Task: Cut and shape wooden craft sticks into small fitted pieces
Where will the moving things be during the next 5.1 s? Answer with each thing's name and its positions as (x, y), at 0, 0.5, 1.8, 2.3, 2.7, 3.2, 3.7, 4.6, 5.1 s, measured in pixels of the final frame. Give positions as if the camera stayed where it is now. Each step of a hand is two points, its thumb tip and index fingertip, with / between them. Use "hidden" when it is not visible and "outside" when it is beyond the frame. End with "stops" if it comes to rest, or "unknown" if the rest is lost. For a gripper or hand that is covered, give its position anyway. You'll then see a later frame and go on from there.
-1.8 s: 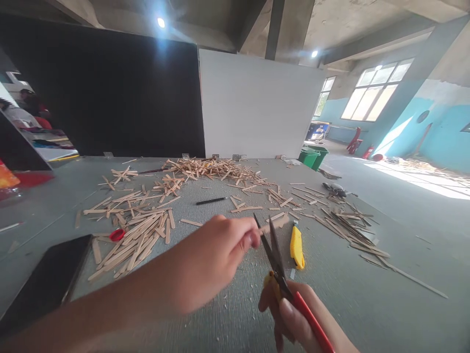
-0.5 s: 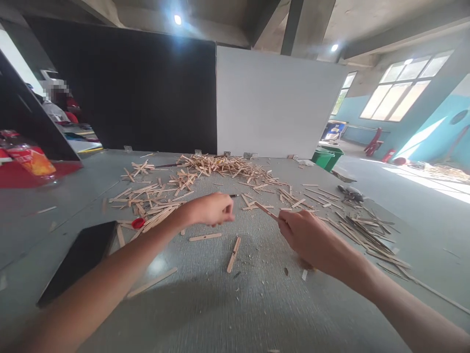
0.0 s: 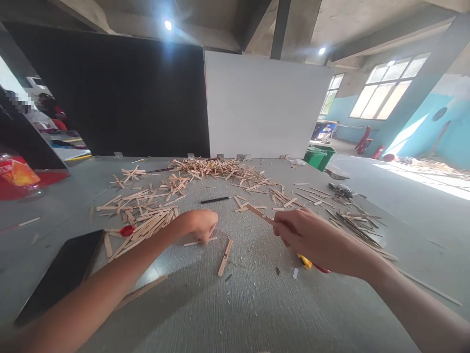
notched wooden craft stick: (264, 217) (264, 218) (268, 229) (262, 220) (259, 213) (269, 236) (280, 258) (277, 246) (273, 273)
notched wooden craft stick: (201, 241) (244, 212) (266, 222) (255, 217) (250, 209) (256, 229) (265, 246) (258, 238) (276, 227)
slotted wooden craft stick: (225, 257) (225, 257) (225, 257) (225, 257) (227, 264) (277, 187) (278, 206) (270, 197) (281, 210)
left hand: (222, 240)/(222, 233) (256, 203)/(248, 216) (273, 245)/(270, 229) (268, 232)/(269, 223) (261, 220)/(261, 219) (267, 238)/(278, 252) (272, 255)/(287, 269) (267, 232)/(276, 249) (285, 230)/(281, 258)
right hand: (278, 224)/(290, 245) (287, 225)/(279, 241) (297, 236)/(287, 255) (296, 200)/(273, 220) (240, 257)/(234, 264) (284, 198)/(281, 201) (284, 216)/(276, 215) (287, 212)/(275, 207) (290, 231)/(293, 237)

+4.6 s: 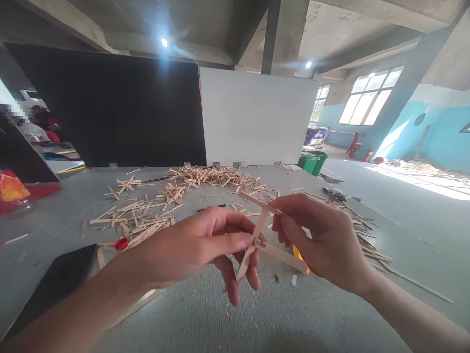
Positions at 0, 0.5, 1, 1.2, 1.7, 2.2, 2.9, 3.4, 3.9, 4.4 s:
notched wooden craft stick: (272, 251) (268, 277) (270, 277) (267, 274) (269, 270) (267, 278) (266, 235) (255, 233) (260, 231) (259, 226)
notched wooden craft stick: (253, 243) (268, 232) (273, 238) (270, 236) hidden hidden (265, 220) (262, 242) (266, 229) (268, 225)
slotted wooden craft stick: (262, 204) (270, 217) (270, 222) (270, 224) (278, 237) (271, 245) (286, 205) (272, 236) (282, 223) (291, 222)
left hand: (261, 238)/(271, 254) (278, 235)/(276, 263) (266, 240)/(282, 265) (267, 238)/(278, 266) (263, 244)/(279, 261) (263, 250)/(285, 267) (257, 218)/(241, 204) (277, 239)/(280, 267) (271, 230)/(271, 219) (262, 223)/(241, 196)
right hand: (281, 217)/(269, 213) (284, 236)/(285, 242) unknown

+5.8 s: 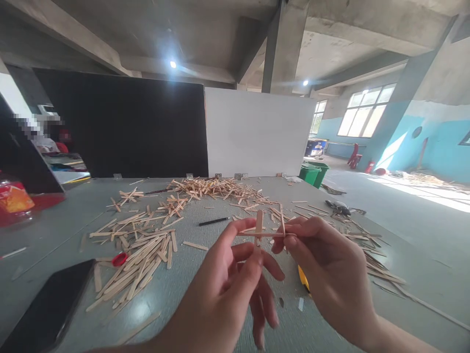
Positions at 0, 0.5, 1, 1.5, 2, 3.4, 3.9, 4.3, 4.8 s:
notched wooden craft stick: (258, 238) (254, 249) (262, 268) (266, 263) (269, 249) (275, 247) (272, 239) (271, 248) (272, 248)
notched wooden craft stick: (264, 234) (265, 241) (283, 257) (283, 254) (284, 262) (288, 262) (281, 259) (276, 274) (275, 272)
slotted wooden craft stick: (283, 227) (283, 233) (271, 246) (260, 248) (265, 248) (267, 253) (259, 243) (254, 248) (256, 246)
left hand: (273, 242)/(262, 227) (262, 229)/(266, 260) (275, 242)/(286, 266) (276, 245)/(271, 227) (282, 251)/(280, 237) (286, 257)/(284, 256) (280, 245)/(281, 247) (272, 245)/(269, 253) (273, 241)/(279, 258)
right hand: (284, 237)/(285, 243) (281, 246)/(283, 254) (269, 260)/(275, 270) (275, 251)/(270, 248) (274, 260)/(286, 272) (269, 262)/(274, 277) (265, 260)/(266, 273) (261, 267)/(257, 273) (261, 275)/(269, 283)

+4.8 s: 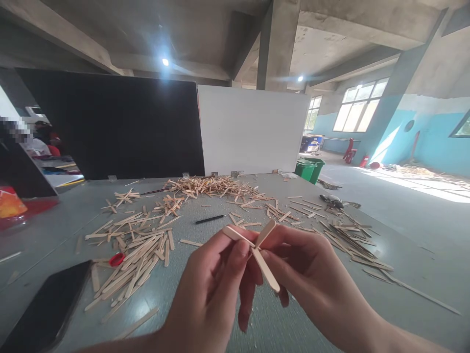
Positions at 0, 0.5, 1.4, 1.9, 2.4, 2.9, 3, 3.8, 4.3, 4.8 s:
notched wooden craft stick: (259, 240) (255, 231) (257, 237) (248, 239) (251, 240) (251, 231) (253, 233) (256, 240) stops
notched wooden craft stick: (261, 263) (260, 234) (265, 251) (256, 256) (254, 234) (252, 250) (253, 242) (252, 250) (258, 250) (249, 254)
slotted wooden craft stick: (244, 239) (246, 225) (245, 241) (254, 242) (249, 232) (255, 238) (258, 240) (265, 246) (264, 245) (259, 246)
left hand: (258, 234)/(267, 250) (251, 232)/(240, 213) (272, 255)/(264, 230) (247, 243)/(248, 213) (239, 229)/(249, 215) (250, 234)/(249, 257) (252, 239)/(247, 245) (245, 248)/(266, 251) (259, 262)/(266, 237) (245, 267)/(272, 233)
right hand: (248, 266)/(257, 273) (258, 233)/(260, 241) (255, 237)/(257, 254) (263, 235)/(258, 232) (258, 236)/(263, 272) (264, 234)/(262, 255) (265, 236)/(263, 258) (268, 236)/(272, 276) (268, 235)/(264, 263) (267, 236)/(256, 256)

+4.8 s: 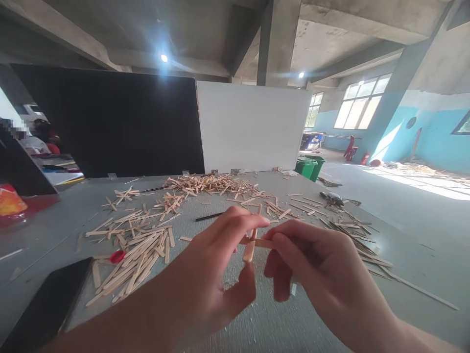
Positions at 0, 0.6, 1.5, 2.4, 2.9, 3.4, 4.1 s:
notched wooden craft stick: (249, 250) (249, 254) (259, 251) (253, 260) (259, 255) (265, 252) (258, 247)
slotted wooden craft stick: (258, 242) (248, 242) (247, 232) (248, 237) (243, 243) (245, 238) (243, 234)
left hand: (245, 263)/(272, 229) (271, 277)/(253, 226) (268, 250)/(263, 236) (259, 235)/(264, 229) (267, 262)/(272, 238) (269, 263)/(268, 234) (264, 250)/(265, 236)
right hand: (266, 233)/(256, 252) (270, 235)/(258, 255) (266, 236)/(269, 258) (262, 241)/(260, 262) (258, 238)/(267, 268) (259, 231)/(267, 264) (261, 232)/(262, 260)

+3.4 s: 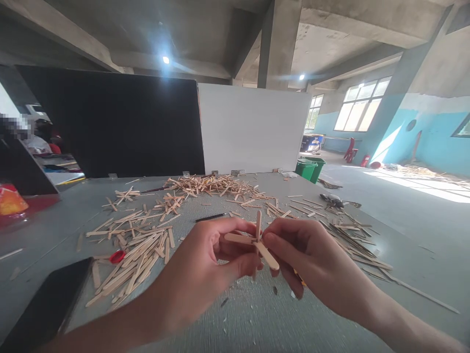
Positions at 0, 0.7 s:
left hand: (269, 264)/(268, 235) (264, 251)/(265, 237)

